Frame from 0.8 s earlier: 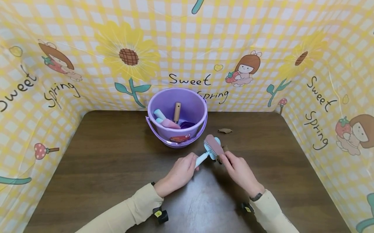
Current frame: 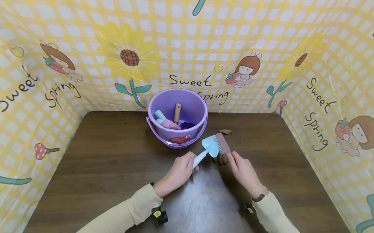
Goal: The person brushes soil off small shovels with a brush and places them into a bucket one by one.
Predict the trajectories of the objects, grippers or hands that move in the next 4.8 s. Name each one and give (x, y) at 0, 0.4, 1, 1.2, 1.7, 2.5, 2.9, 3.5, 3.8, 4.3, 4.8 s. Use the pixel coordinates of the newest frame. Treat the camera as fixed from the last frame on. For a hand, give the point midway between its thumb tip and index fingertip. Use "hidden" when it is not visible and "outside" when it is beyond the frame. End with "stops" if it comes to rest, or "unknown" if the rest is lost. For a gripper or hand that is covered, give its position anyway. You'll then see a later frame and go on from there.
light blue small shovel: (206, 151) (205, 152) (207, 153) (209, 154) (209, 150) (209, 154) (204, 144) (183, 116) (182, 118) (182, 123) (183, 126)
dusty pink brush: (224, 146) (216, 153) (223, 147) (225, 145) (222, 148) (231, 144) (232, 144) (232, 145) (233, 146) (232, 148) (233, 150)
left hand: (190, 158) (189, 158) (190, 159) (191, 160) (192, 158) (192, 160) (186, 149) (168, 122) (172, 122) (176, 120) (174, 117)
right hand: (220, 158) (216, 163) (221, 158) (222, 156) (220, 160) (226, 155) (228, 155) (228, 156) (229, 156) (229, 158) (230, 160)

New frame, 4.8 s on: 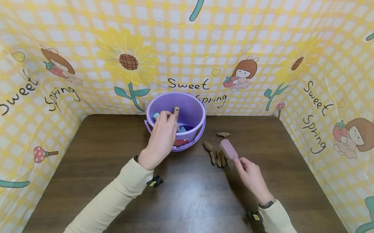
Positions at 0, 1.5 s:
dusty pink brush: (231, 152) (246, 161)
left hand: (172, 119) (162, 159)
right hand: (228, 162) (242, 171)

